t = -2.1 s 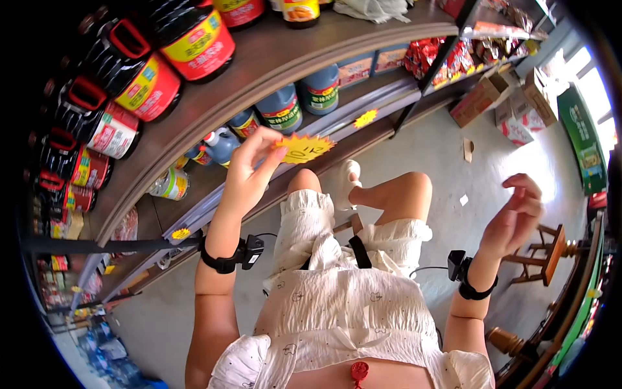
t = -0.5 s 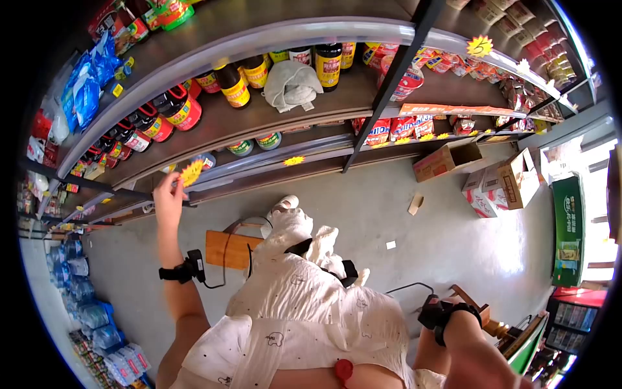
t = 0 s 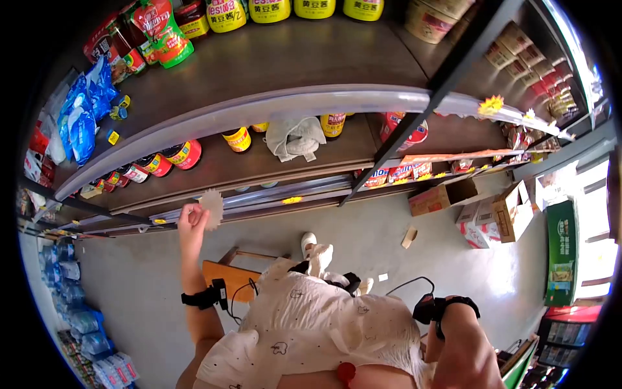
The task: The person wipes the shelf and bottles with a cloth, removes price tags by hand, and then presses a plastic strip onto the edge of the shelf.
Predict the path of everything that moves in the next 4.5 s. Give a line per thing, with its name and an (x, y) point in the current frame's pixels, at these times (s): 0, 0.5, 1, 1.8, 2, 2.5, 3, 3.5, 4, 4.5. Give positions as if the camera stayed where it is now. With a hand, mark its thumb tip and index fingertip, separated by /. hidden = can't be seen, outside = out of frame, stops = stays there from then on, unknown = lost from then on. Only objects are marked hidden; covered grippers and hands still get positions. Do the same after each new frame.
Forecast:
yellow starburst price tag with white back: (211, 209) (296, 186) (349, 168) (361, 158) (360, 161) (368, 160) (366, 160) (366, 159) (362, 159) (278, 219)
left hand: (202, 209)/(198, 205) (285, 183)/(281, 172) (357, 176)/(340, 161) (360, 158)/(355, 156) (359, 160)/(354, 159) (367, 158)/(362, 159) (367, 158)/(361, 158) (365, 158)/(361, 156) (361, 159)/(356, 157) (277, 220)/(273, 221)
right hand: outside (406, 118)/(412, 102) (403, 115)/(401, 108) (403, 120)/(402, 116) (403, 119)/(402, 115) (402, 119)/(403, 115) (403, 118)/(403, 113) (403, 118)/(403, 111) (404, 114)/(404, 108) (408, 105)/(405, 105)

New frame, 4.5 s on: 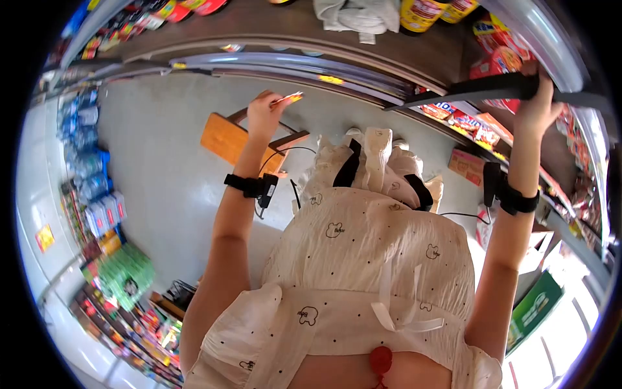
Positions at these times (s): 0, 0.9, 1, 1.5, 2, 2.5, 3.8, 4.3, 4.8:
yellow starburst price tag with white back: (290, 98) (242, 252) (230, 264) (226, 238) (245, 151) (373, 56) (425, 78) (437, 84) (435, 81)
left hand: (288, 98)/(282, 98) (241, 248)/(239, 255) (227, 260)/(226, 268) (228, 235)/(220, 236) (253, 153)/(239, 143) (370, 57)/(368, 50) (421, 75)/(416, 71) (436, 83)/(432, 79) (437, 80)/(434, 76)
right hand: (538, 66)/(533, 62) (546, 50)/(538, 44) (545, 50)/(540, 44) (537, 60)/(541, 49) (550, 76)/(544, 69) (542, 68)/(539, 65) (531, 71)/(545, 71) (531, 71)/(542, 71) (538, 75)/(538, 66)

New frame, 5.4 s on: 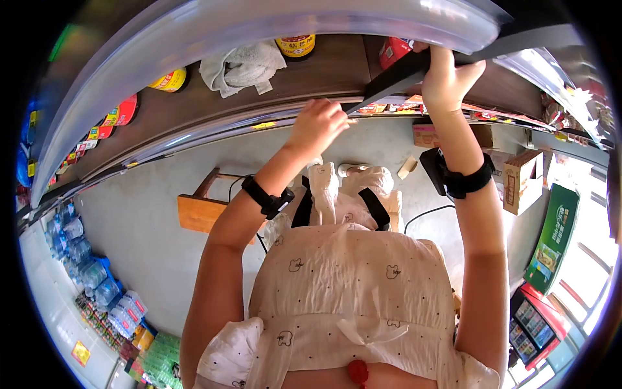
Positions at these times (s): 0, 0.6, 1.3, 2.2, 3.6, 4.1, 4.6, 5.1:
yellow starburst price tag with white back: (349, 121) (353, 93) (353, 108) (357, 114) (155, 208) (117, 271) (149, 123) (159, 109)
left hand: (347, 126)/(342, 122) (354, 92)/(347, 87) (353, 104)/(346, 102) (351, 116)/(352, 112) (163, 224)/(157, 209) (113, 275)/(107, 263) (138, 126)/(131, 111) (150, 114)/(145, 106)
right hand: (434, 28)/(426, 35) (435, 29)/(428, 28) (434, 28)/(430, 23) (428, 32)/(428, 33) (431, 21)/(431, 16) (441, 11)/(442, 8) (496, 45)/(498, 40) (408, 59)/(443, 80)

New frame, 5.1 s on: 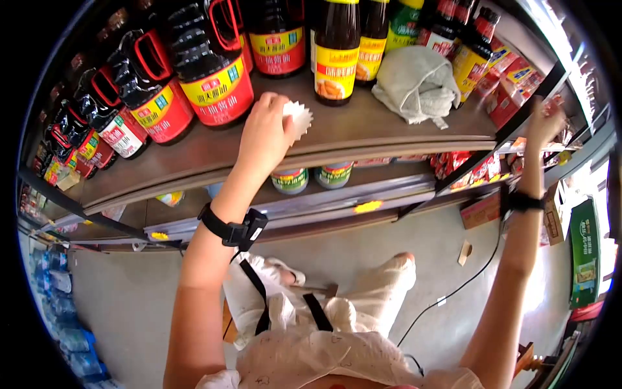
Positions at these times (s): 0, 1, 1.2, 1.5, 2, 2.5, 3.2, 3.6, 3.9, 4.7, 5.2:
gray cleaning cloth: (416, 85) (411, 124) (423, 123) (485, 121) (424, 133) (466, 117) (420, 137) (258, 161) (153, 188) (93, 211) (246, 240)
left hand: (289, 114)/(286, 98) (197, 163)/(201, 152) (176, 169)/(181, 160) (149, 173)/(153, 166) (266, 179)/(276, 146) (249, 170)/(254, 146) outside (118, 327)/(116, 322) (148, 315)/(147, 311) (167, 332)/(163, 326) (182, 302)/(181, 296)
right hand: (537, 91)/(552, 99) (397, 137)/(415, 96) (418, 134)/(435, 103) (484, 123)/(498, 108) (424, 147)/(449, 121) (466, 122)/(486, 109) (416, 152)/(446, 135) (255, 189)/(253, 162) (161, 212)/(128, 189) (97, 228)/(80, 216) (244, 249)/(226, 216)

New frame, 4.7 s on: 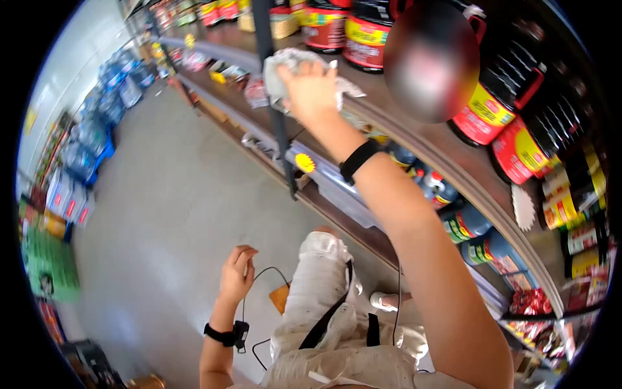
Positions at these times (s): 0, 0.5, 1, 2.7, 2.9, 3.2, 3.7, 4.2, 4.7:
gray cleaning cloth: (299, 80) (453, 266) (541, 203) (538, 214) stops
long clear plastic shelf strip: (398, 214) (398, 214) (398, 214) (398, 214) (398, 214) (398, 214) (389, 196) (346, 198) (357, 196)
left hand: (249, 259)/(254, 251) (312, 253)/(321, 249) (359, 260)/(367, 255) (337, 254)/(347, 243) (326, 256)/(336, 245) (309, 255)/(317, 244) (280, 253)/(283, 245) (380, 265)/(388, 229) (403, 289)/(413, 252)
right hand: (288, 99)/(282, 66) (459, 275)/(478, 244) (543, 222)/(563, 197) unknown

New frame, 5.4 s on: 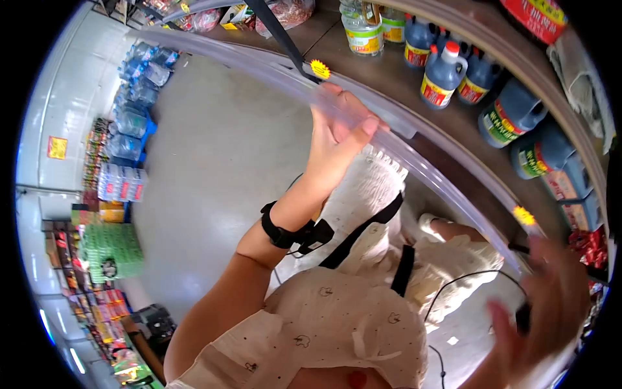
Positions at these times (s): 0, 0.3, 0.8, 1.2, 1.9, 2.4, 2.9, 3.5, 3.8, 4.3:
long clear plastic shelf strip: (355, 117) (342, 123) (354, 147) (420, 167) (450, 140) (438, 117) (442, 127) (435, 141) (441, 147) (433, 137)
left hand: (380, 123)/(345, 85) (366, 137)/(331, 66) (314, 117)/(292, 75) (290, 71)/(303, 76) (303, 77)/(311, 66) (345, 68)/(344, 56) (375, 95)/(366, 77) (394, 120)/(391, 102) (390, 118)/(387, 97) (377, 111)/(369, 88)
right hand: (506, 288)/(534, 263) outside/(471, 369) (479, 243)/(475, 220) (526, 244)/(528, 217) (570, 247)/(565, 234) (571, 252)/(570, 239) (548, 229)/(558, 212) (470, 172)/(473, 157) (472, 187)/(475, 160) (507, 207)/(507, 179)

